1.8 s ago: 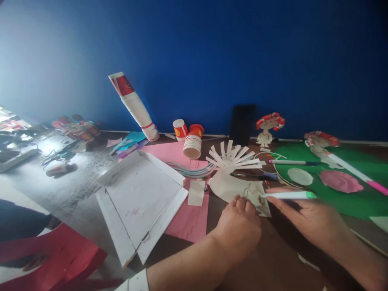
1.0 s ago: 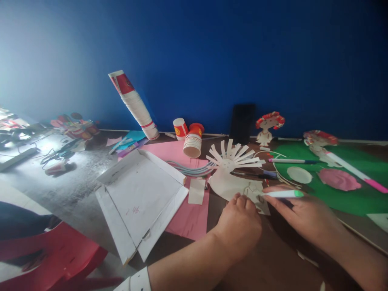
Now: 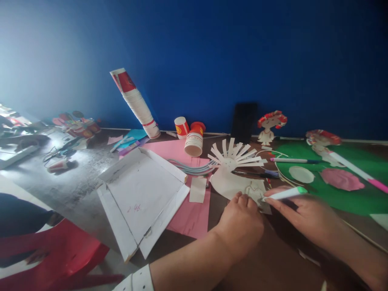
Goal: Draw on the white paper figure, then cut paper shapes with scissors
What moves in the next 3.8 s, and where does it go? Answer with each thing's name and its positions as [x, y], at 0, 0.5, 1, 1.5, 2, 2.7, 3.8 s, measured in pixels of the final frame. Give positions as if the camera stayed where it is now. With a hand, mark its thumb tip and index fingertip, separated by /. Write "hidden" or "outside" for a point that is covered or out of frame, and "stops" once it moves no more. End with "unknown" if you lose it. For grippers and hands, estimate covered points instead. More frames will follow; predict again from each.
white marker with green end: [286, 194] [299, 189] [289, 193] [285, 193] [285, 192] [305, 194] [337, 188]
small white paper figure cutout: [255, 193] [255, 193] [255, 193] [255, 194] [256, 192] [254, 195] [289, 179]
curved off-white paper sheet: [235, 186] [236, 186] [236, 186] [235, 186] [236, 185] [237, 186] [249, 192]
left hand: [256, 218]/[253, 210] [257, 219]/[251, 213] [257, 217]/[253, 210] [258, 218]/[252, 211] [257, 217]/[253, 212] [255, 208]/[252, 209] [242, 196]/[252, 186]
right hand: [269, 196]/[264, 197] [274, 192]/[269, 191] [271, 196]/[266, 196] [269, 196]/[264, 196] [268, 196]/[264, 196] [285, 186]/[277, 182] [306, 175]/[300, 171]

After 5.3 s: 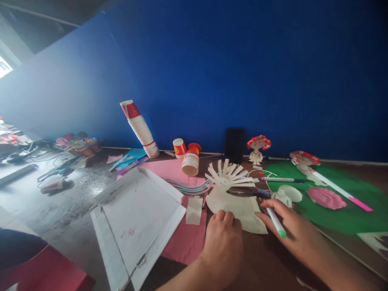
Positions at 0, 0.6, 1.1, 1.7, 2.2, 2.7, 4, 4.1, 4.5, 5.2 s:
white marker with green end: [276, 221] [281, 228] [284, 231] [285, 237] [293, 214] [286, 226] [275, 226] stops
curved off-white paper sheet: [235, 207] [235, 208] [231, 211] [235, 217] stops
left hand: [236, 236]/[236, 234] [239, 232]/[242, 234] [258, 255]/[256, 252] [261, 263]/[255, 251] [262, 271]/[253, 267] [262, 266]/[254, 262] [264, 273]/[254, 253] [265, 275]/[254, 255] [264, 273]/[254, 259] [264, 274]/[252, 261]
right hand: [258, 214]/[260, 209] [259, 217]/[259, 214] [261, 218]/[260, 217] [265, 228]/[265, 227] [272, 208]/[265, 203] [263, 219]/[259, 214] [255, 220]/[251, 219] stops

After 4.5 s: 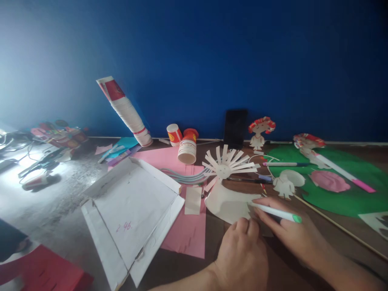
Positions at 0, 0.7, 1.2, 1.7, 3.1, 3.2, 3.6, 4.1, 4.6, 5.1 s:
white marker with green end: [276, 212] [277, 212] [276, 210] [276, 201] [277, 203] stops

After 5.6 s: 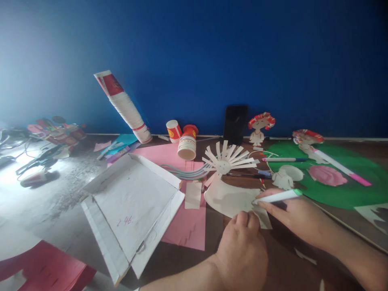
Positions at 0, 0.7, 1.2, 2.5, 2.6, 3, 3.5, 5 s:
white marker with green end: [279, 196] [278, 195] [278, 194] [279, 191] [279, 191] [279, 191] [280, 190] [281, 188]
right hand: [259, 199]/[257, 201] [258, 198]/[257, 200] [257, 198]/[257, 201] [260, 196]/[261, 200] [260, 196]/[260, 199] [261, 195]/[260, 198] [262, 194]/[262, 198] [261, 192]/[260, 193]

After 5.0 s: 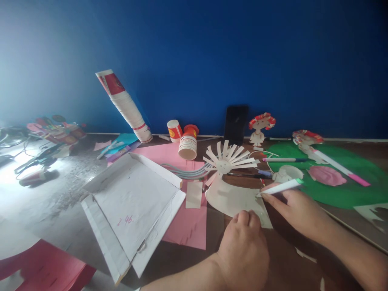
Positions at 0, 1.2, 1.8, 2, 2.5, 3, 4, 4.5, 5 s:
white marker with green end: [282, 188] [336, 207] [322, 209] [321, 207] [316, 210] [326, 201] [287, 205] [286, 205] [293, 206]
left hand: [264, 248]/[252, 230] [262, 252]/[249, 244] [262, 246]/[251, 235] [264, 239]/[255, 224] [264, 242]/[254, 232] [269, 244]/[260, 229] [271, 258]/[259, 242] stops
right hand: [262, 191]/[261, 193] [289, 193]/[285, 188] [285, 196]/[279, 190] [283, 197]/[277, 192] [277, 201]/[272, 199] [286, 198]/[278, 191] [267, 202]/[262, 199] stops

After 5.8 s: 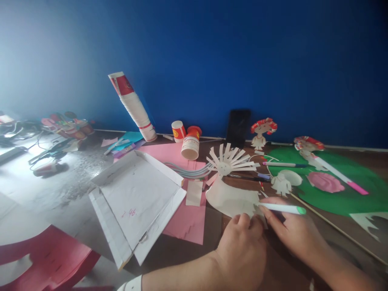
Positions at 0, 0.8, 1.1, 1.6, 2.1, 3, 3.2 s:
white marker with green end: [281, 208] [281, 207] [291, 209] [284, 209] stops

